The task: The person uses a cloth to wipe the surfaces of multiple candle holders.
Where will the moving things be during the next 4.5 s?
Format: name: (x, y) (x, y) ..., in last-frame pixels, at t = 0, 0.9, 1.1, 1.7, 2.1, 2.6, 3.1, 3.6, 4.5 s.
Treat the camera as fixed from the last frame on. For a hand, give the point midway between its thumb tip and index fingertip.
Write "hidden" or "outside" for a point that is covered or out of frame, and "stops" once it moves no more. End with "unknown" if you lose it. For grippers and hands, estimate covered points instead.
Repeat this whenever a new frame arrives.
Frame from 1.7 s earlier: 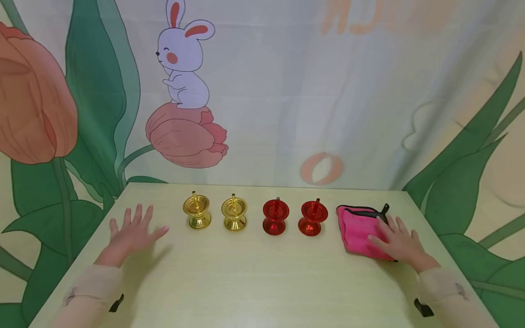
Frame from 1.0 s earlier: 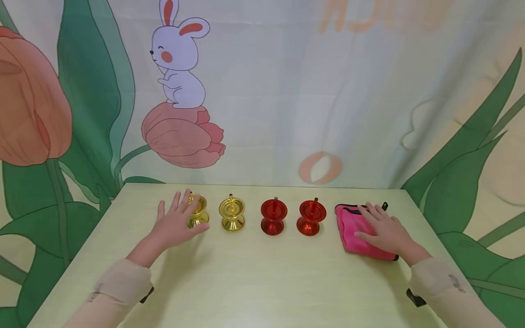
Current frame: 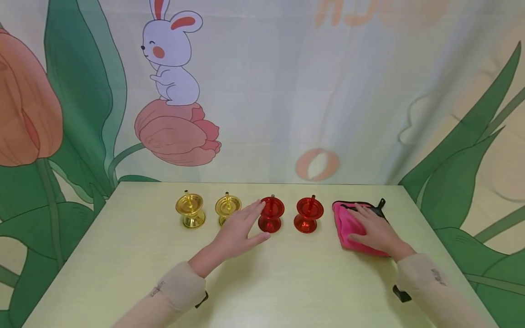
pink cloth with black trim: (361, 227) (361, 227) (361, 227) (361, 227) (361, 227) (364, 226) (366, 227) (365, 223) (339, 229)
red candle holder: (308, 214) (308, 214) (308, 214) (308, 214) (308, 214) (311, 214) (317, 221) (316, 225) (315, 233)
left hand: (267, 214) (299, 212) (303, 210) (308, 204) (308, 204) (309, 204) (313, 207) (313, 212) (319, 222)
right hand: (341, 218) (338, 220) (337, 221) (337, 222) (338, 220) (340, 220) (346, 217) (359, 203) (330, 206)

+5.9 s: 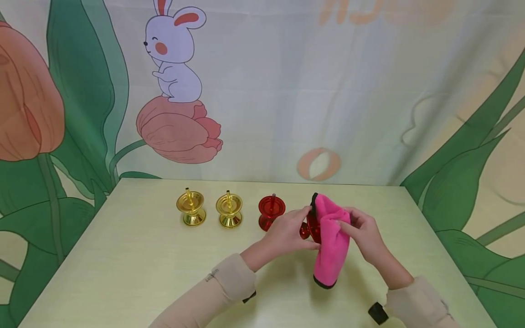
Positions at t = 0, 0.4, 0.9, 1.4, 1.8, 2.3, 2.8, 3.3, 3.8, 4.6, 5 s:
pink cloth with black trim: (331, 240) (338, 244) (329, 251) (320, 248) (329, 245) (332, 263) (333, 260) (325, 258) (326, 251) (329, 253) (331, 256)
red candle holder: (307, 229) (297, 229) (303, 237) (291, 236) (287, 239) (295, 246) (287, 245) (289, 243) (282, 242) (285, 241) (286, 240)
left hand: (313, 221) (302, 223) (307, 228) (300, 229) (296, 232) (299, 239) (296, 237) (292, 235) (291, 236) (294, 237) (294, 233)
right hand: (331, 211) (330, 218) (314, 228) (308, 233) (300, 244) (302, 238) (299, 240) (296, 234) (295, 236) (297, 234) (299, 234)

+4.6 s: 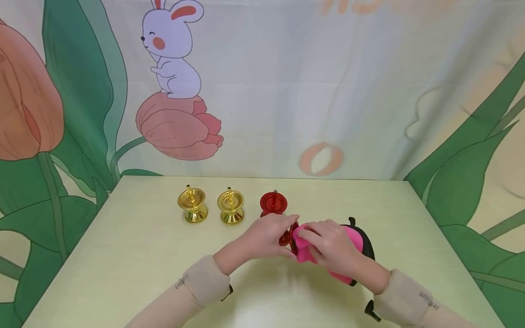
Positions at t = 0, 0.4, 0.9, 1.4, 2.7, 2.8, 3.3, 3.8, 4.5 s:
pink cloth with black trim: (331, 250) (333, 253) (331, 253) (327, 249) (321, 256) (318, 258) (312, 259) (317, 264) (320, 268)
red candle holder: (287, 238) (288, 237) (290, 237) (282, 241) (284, 235) (285, 235) (283, 235) (284, 241) (281, 248)
left hand: (296, 234) (296, 230) (297, 234) (292, 236) (291, 226) (292, 226) (289, 225) (291, 234) (291, 229)
right hand: (299, 232) (301, 231) (301, 230) (297, 236) (305, 218) (302, 220) (296, 225) stops

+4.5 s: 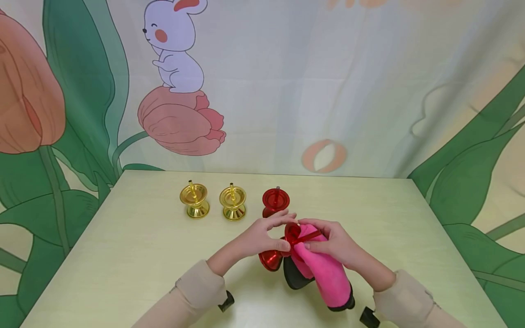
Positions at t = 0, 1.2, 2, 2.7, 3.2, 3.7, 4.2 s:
pink cloth with black trim: (322, 266) (321, 267) (322, 265) (327, 262) (328, 263) (330, 254) (323, 228)
red candle holder: (284, 245) (284, 241) (290, 233) (293, 231) (290, 236) (289, 248) (283, 227)
left hand: (293, 226) (295, 232) (297, 226) (295, 220) (298, 228) (296, 234) (282, 207)
right hand: (299, 226) (298, 227) (301, 222) (304, 220) (304, 221) (306, 221) (320, 202)

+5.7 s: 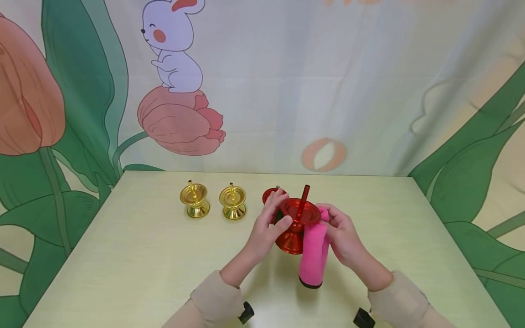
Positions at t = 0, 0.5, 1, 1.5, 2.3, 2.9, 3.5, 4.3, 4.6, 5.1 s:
pink cloth with black trim: (315, 246) (318, 243) (318, 245) (323, 244) (326, 247) (329, 240) (328, 240) (342, 250) (353, 240) (364, 227)
red candle holder: (296, 224) (301, 219) (298, 221) (302, 221) (302, 225) (308, 220) (306, 218) (316, 232) (318, 220) (322, 208)
left hand: (288, 200) (291, 202) (293, 203) (290, 201) (298, 205) (295, 207) (301, 203) (310, 212) (310, 201) (316, 194)
right hand: (310, 211) (314, 210) (313, 212) (318, 211) (318, 213) (324, 212) (320, 216) (327, 214) (342, 208) (360, 201)

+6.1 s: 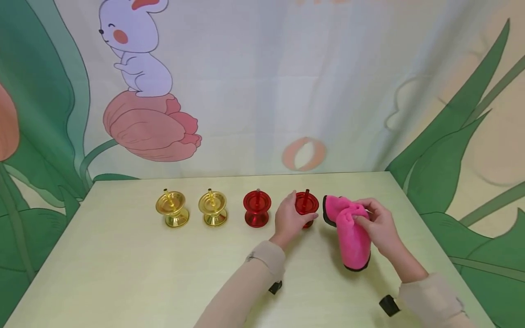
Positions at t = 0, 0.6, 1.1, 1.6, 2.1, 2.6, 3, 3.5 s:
pink cloth with black trim: (350, 231) (347, 235) (338, 240) (328, 245) (322, 246) (316, 243) (306, 237) (300, 239)
red candle holder: (257, 209) (257, 209) (257, 209) (256, 209) (257, 209) (255, 221) (258, 233) (264, 243)
left hand: (302, 199) (298, 199) (270, 199) (257, 196) (258, 197) (258, 206) (261, 216) (269, 224)
right hand: (346, 206) (340, 209) (330, 214) (321, 218) (316, 219) (311, 216) (303, 209) (294, 209)

